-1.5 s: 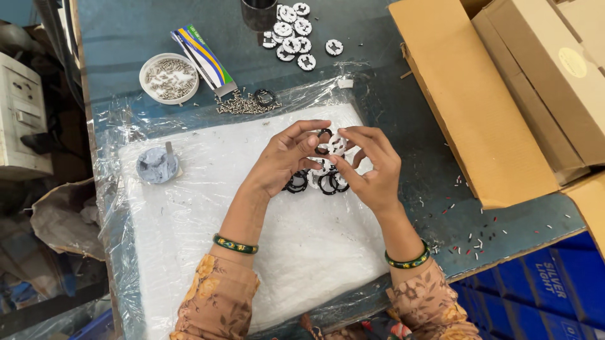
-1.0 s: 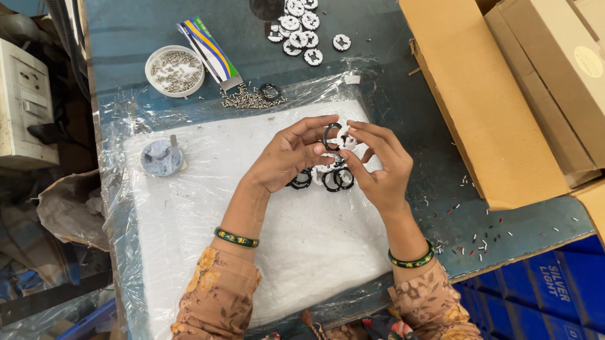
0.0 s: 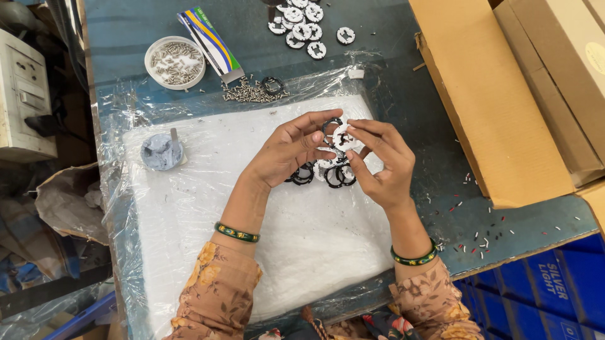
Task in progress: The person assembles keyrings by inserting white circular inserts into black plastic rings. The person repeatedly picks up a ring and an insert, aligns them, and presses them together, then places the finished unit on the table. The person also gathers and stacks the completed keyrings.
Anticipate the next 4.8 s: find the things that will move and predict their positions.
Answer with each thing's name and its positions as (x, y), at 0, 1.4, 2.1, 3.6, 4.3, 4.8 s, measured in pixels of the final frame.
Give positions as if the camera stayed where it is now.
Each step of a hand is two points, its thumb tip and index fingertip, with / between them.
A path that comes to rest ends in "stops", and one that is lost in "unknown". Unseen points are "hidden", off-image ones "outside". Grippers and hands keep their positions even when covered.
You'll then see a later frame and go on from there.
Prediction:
black plastic ring: (333, 131) (332, 144) (333, 158) (328, 138) (339, 142) (342, 142)
white circular insert: (346, 138) (348, 150) (335, 161) (331, 138) (340, 143) (342, 143)
left hand: (322, 134)/(338, 114) (315, 126)/(341, 140) (328, 134)/(331, 161) (322, 135)/(330, 143) (336, 141)/(338, 136) (335, 138)/(334, 134)
right hand: (348, 149)/(350, 128) (342, 162)/(351, 133) (332, 173)/(335, 144) (345, 148)/(338, 127) (346, 141)/(349, 131) (346, 137)/(350, 135)

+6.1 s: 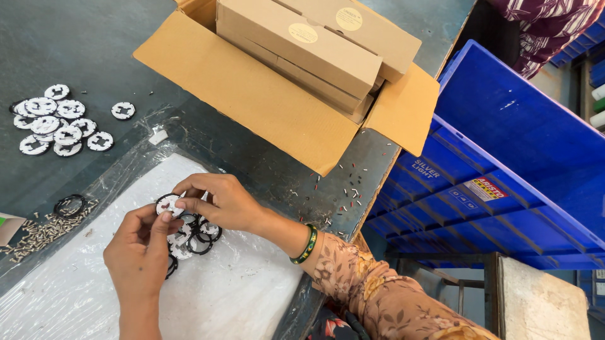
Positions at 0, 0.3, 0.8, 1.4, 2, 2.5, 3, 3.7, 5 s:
black plastic ring: (169, 207) (173, 207) (169, 207) (159, 211) (172, 215) (171, 217) (172, 221) (172, 222) (162, 213)
white circular insert: (170, 207) (173, 207) (170, 207) (160, 211) (174, 215) (172, 217) (173, 221) (173, 223) (163, 214)
left hand: (166, 214)/(163, 211) (169, 215)/(166, 214) (168, 216)/(165, 212) (159, 219)/(155, 221) (162, 216)/(155, 213) (167, 218)/(159, 217) (171, 221)/(163, 222) (163, 221)/(159, 220) (154, 217)/(147, 218)
right hand: (181, 203)/(176, 192) (182, 205)/(182, 197) (175, 202)/(174, 192) (173, 211)/(165, 196) (177, 210)/(164, 202) (175, 210)/(169, 203) (172, 213)/(173, 210) (176, 218)/(171, 210) (168, 210)/(168, 201)

